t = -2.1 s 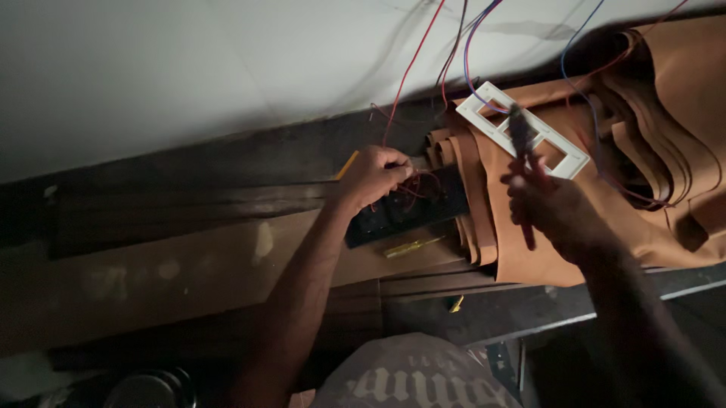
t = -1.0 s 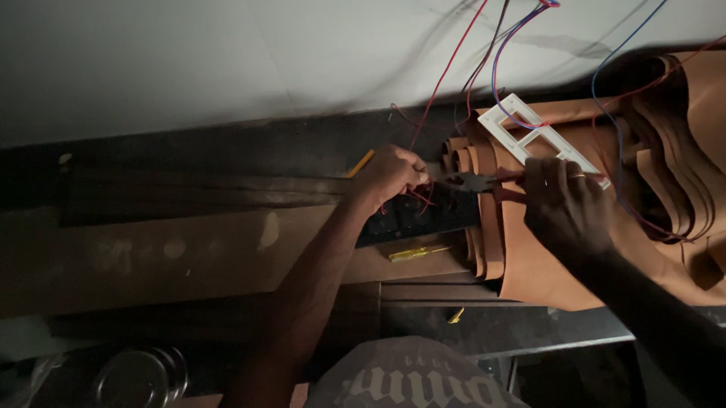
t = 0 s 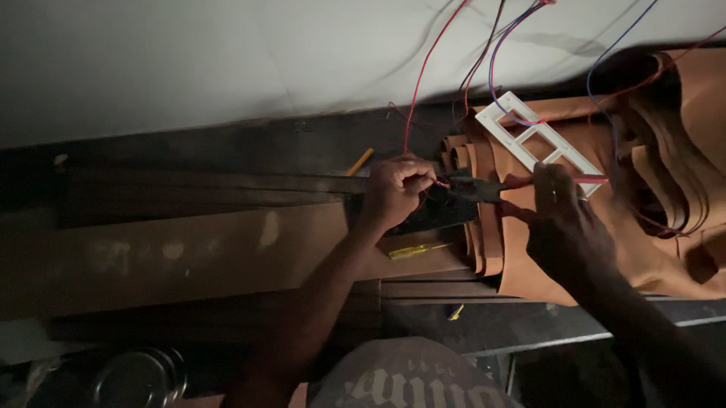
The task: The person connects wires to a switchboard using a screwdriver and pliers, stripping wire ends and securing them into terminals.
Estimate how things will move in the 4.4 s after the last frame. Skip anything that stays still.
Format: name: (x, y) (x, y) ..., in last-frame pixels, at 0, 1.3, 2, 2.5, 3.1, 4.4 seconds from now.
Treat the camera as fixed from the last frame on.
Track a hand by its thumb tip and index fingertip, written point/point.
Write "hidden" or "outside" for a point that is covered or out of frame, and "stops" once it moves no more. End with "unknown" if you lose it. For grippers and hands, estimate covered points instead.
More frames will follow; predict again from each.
red-handled pliers: (492, 190) (496, 198) (493, 226) (497, 201) (498, 209) (501, 207)
left hand: (429, 178)/(431, 175) (435, 178)/(437, 176) (438, 174)/(442, 175) stops
right hand: (527, 208)/(540, 166) (527, 216)/(541, 186) (510, 255)/(511, 279) (532, 218)/(552, 182) (526, 228)/(541, 213) (519, 215)/(546, 226)

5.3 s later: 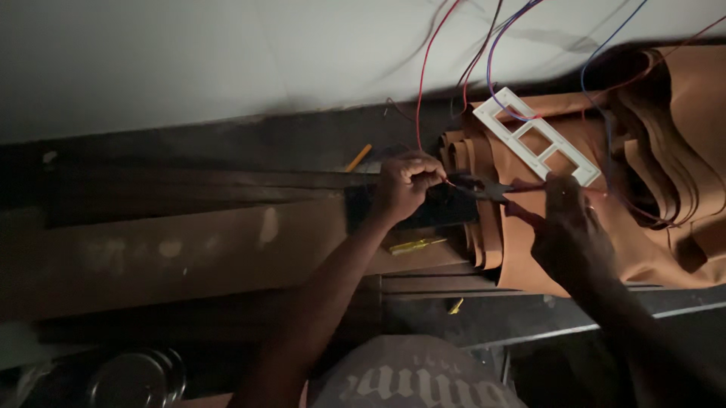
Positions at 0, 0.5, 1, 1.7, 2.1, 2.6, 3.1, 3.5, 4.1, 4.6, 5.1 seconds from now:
red-handled pliers: (498, 192) (493, 199) (502, 207) (493, 188) (493, 221) (507, 198) (504, 206) (509, 213) (495, 196) (481, 218) (501, 197)
right hand: (532, 216)/(532, 191) (517, 211)/(537, 220) (527, 243)/(525, 248) (512, 206)/(535, 188) (513, 246)/(522, 268) (526, 222)/(555, 205) (529, 222)/(555, 221) (532, 261)/(530, 280) (514, 215)/(553, 192) (500, 232)/(504, 251) (539, 223)/(532, 199)

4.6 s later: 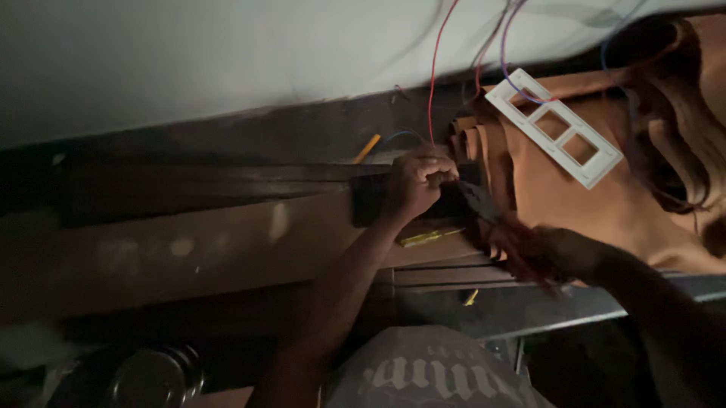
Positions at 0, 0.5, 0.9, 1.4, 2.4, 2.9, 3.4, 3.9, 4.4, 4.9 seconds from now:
red-handled pliers: (492, 214) (516, 194) (511, 201) (516, 214) (507, 212) (520, 202) (499, 196) (520, 199) (502, 189) (490, 217)
right hand: (512, 228)/(516, 248) (555, 221)/(547, 197) (542, 219)/(553, 221) (542, 251)/(536, 244) (530, 225)/(550, 245) (559, 240)/(548, 214) (529, 209)/(558, 205) (555, 242)/(553, 230) (534, 206)/(568, 183) (509, 236)/(503, 269)

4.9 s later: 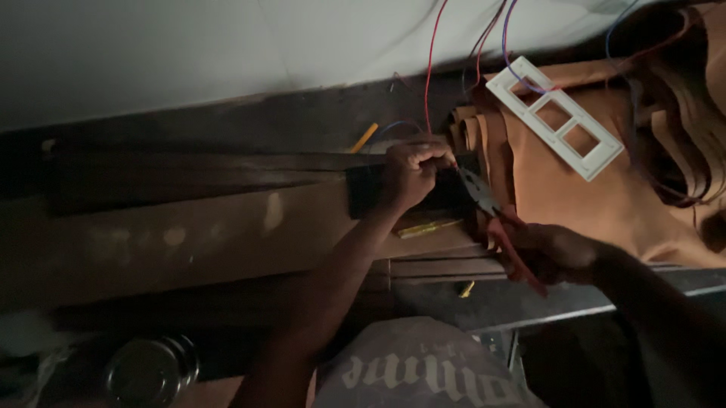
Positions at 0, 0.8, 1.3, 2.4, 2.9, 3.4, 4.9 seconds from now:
red-handled pliers: (491, 207) (500, 185) (509, 196) (554, 179) (554, 179) (554, 179) hidden
yellow tester screwdriver: (422, 229) (422, 229) (422, 229) (508, 193) (500, 177) (501, 172) (477, 181)
right hand: (512, 225)/(507, 258) (525, 202)/(559, 196) (532, 226)/(532, 235) (505, 196)/(504, 182) (495, 181)/(506, 153) (487, 176)/(509, 146) (480, 186)/(479, 173)

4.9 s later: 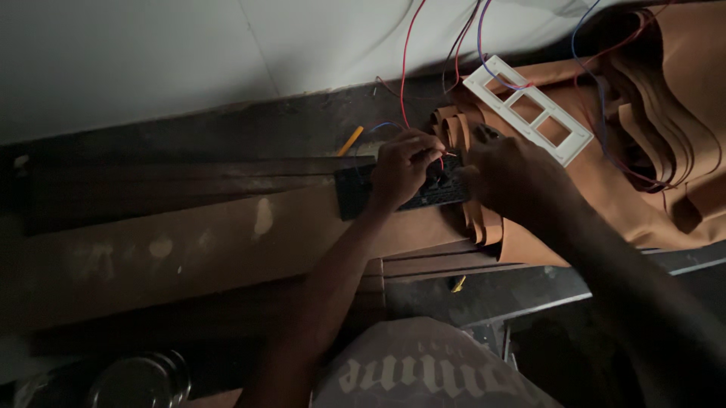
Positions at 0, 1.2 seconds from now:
yellow tester screwdriver: (463, 172) (458, 157)

